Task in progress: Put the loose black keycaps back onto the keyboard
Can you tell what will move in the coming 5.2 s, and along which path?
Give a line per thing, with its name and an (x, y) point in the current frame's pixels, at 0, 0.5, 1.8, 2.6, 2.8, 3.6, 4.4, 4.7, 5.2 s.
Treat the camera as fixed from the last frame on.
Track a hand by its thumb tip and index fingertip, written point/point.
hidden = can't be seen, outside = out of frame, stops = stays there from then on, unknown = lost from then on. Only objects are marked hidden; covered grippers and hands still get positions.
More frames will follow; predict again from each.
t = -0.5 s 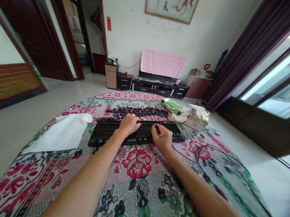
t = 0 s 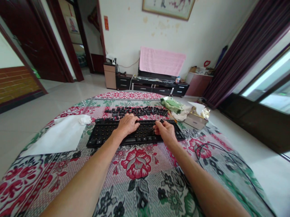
small black-handled screwdriver: (159, 124) (159, 123) (164, 121) (164, 120) (164, 120) (166, 118) (170, 121) (171, 121) (169, 125)
black keycap: hidden (150, 130) (139, 116) hidden hidden hidden hidden hidden hidden
left hand: (139, 123)/(139, 121) (149, 133)/(147, 133) (139, 118)/(137, 118) (144, 117)/(141, 118) (143, 116)/(140, 117) (143, 124)/(142, 124) stops
right hand: (156, 121)/(155, 125) (155, 121)/(154, 125) (161, 118)/(160, 120) (160, 119)/(159, 121) (160, 119)/(159, 121) (162, 118)/(162, 120) (166, 122)/(165, 125) (166, 123)/(165, 125) (166, 131)/(165, 131)

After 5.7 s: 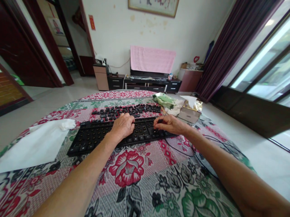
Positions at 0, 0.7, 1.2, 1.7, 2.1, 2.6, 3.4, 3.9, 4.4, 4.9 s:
small black-handled screwdriver: (159, 121) (157, 125) (162, 116) (159, 118) (159, 120) (161, 116) (164, 114) (165, 114) (166, 114) (169, 113)
black keycap: hidden hidden hidden (148, 126) (149, 128) (145, 122) (139, 113) hidden hidden hidden
left hand: (133, 124)/(133, 123) (133, 124)/(133, 123) (132, 124)/(133, 123) (151, 128)/(153, 127) (149, 129)/(150, 129) (143, 129)/(145, 130) (138, 115)/(139, 115) (142, 114)/(142, 113) (143, 114)/(143, 115) (139, 111)/(141, 112)
right hand: (156, 127)/(155, 128) (155, 128)/(153, 129) (158, 118)/(158, 120) (157, 119)/(156, 120) (156, 122)/(154, 123) (159, 117)/(157, 119) (160, 115)/(159, 116) (161, 114)/(160, 116) (161, 114)/(160, 116) (164, 113)/(163, 116)

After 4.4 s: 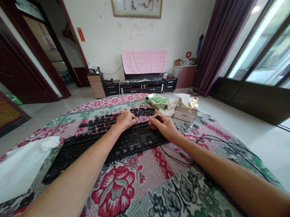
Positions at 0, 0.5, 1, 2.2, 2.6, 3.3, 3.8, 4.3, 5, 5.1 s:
small black-handled screwdriver: (156, 118) (160, 117) (159, 117) (157, 117) (161, 119) (160, 122) (159, 125) (159, 122) (156, 119) (154, 120)
left hand: (135, 120)/(135, 120) (130, 117)/(133, 117) (131, 118)/(134, 119) (135, 132)/(135, 130) (135, 132)/(134, 130) (135, 132)/(134, 131) (135, 132)/(134, 131) (135, 132)/(134, 130) (145, 133)/(146, 128) (146, 134)/(148, 132)
right hand: (151, 119)/(151, 120) (154, 117)/(154, 120) (154, 117)/(153, 120) (152, 117)/(154, 121) (156, 122)/(157, 125) (156, 129)/(155, 129) (157, 132)/(155, 133) (156, 128)/(156, 130) (152, 120)/(152, 122) (151, 122)/(150, 124)

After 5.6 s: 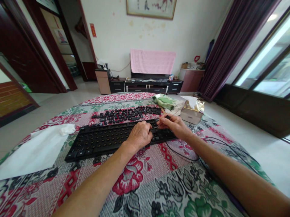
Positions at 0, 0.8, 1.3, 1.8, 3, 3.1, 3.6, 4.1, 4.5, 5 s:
small black-handled screwdriver: (165, 118) (169, 116) (169, 116) (171, 114) (171, 119) (172, 118) (169, 115) (167, 118) (171, 114) (172, 115)
black keycap: (150, 130) (144, 119) hidden hidden hidden hidden hidden hidden hidden hidden
black keycap: hidden hidden hidden hidden hidden hidden hidden (156, 128) (152, 122) (148, 116)
left hand: (150, 132)/(151, 130) (143, 122)/(143, 120) (145, 116)/(145, 115) (146, 117)/(145, 116) (150, 124)/(149, 125) (149, 125)/(149, 126) (159, 129)/(158, 126) (157, 130)/(155, 130) (152, 129)/(150, 129) (148, 117)/(148, 116)
right hand: (161, 120)/(159, 122) (163, 116)/(163, 119) (164, 116)/(163, 119) (166, 114)/(165, 117) (167, 123)/(167, 125) (168, 122)/(168, 124) (166, 114)/(166, 118) (162, 119)/(161, 123) (168, 113)/(166, 116) (169, 113)/(168, 116)

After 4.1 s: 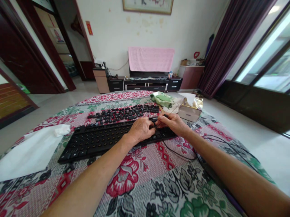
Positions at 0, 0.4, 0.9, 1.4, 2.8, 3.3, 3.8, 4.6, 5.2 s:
small black-handled screwdriver: (164, 116) (168, 112) (169, 113) (171, 112) (174, 116) (174, 115) stops
black keycap: (154, 127) (149, 121) (145, 115) hidden hidden hidden hidden hidden hidden
left hand: (154, 128)/(152, 129) (149, 128)/(147, 128) (146, 116)/(145, 115) (147, 113)/(146, 112) (153, 122)/(153, 122) (153, 123)/(153, 123) (159, 125)/(159, 121) (155, 125)/(155, 126) (151, 125)/(154, 125)
right hand: (159, 118)/(158, 121) (165, 111)/(163, 115) (166, 111)/(165, 114) (167, 111)/(165, 115) (169, 118)/(169, 123) (168, 117)/(169, 121) (168, 111)/(168, 116) (167, 111)/(163, 116) (165, 113)/(164, 117)

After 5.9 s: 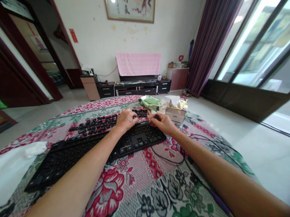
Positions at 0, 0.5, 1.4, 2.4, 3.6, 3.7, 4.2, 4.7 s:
small black-handled screwdriver: (155, 118) (156, 118) (156, 117) (163, 119) (163, 122) (162, 122) (161, 122) (164, 120)
left hand: (136, 118)/(136, 117) (137, 118)/(137, 118) (138, 119)/(139, 119) (141, 128)/(142, 127) (154, 147)/(145, 128) stops
right hand: (151, 119)/(151, 120) (151, 119)/(150, 120) (151, 118)/(151, 121) (161, 127)/(160, 126) (162, 131)/(159, 131) (162, 131)/(159, 131) (161, 132)/(159, 132) (162, 127)/(160, 126)

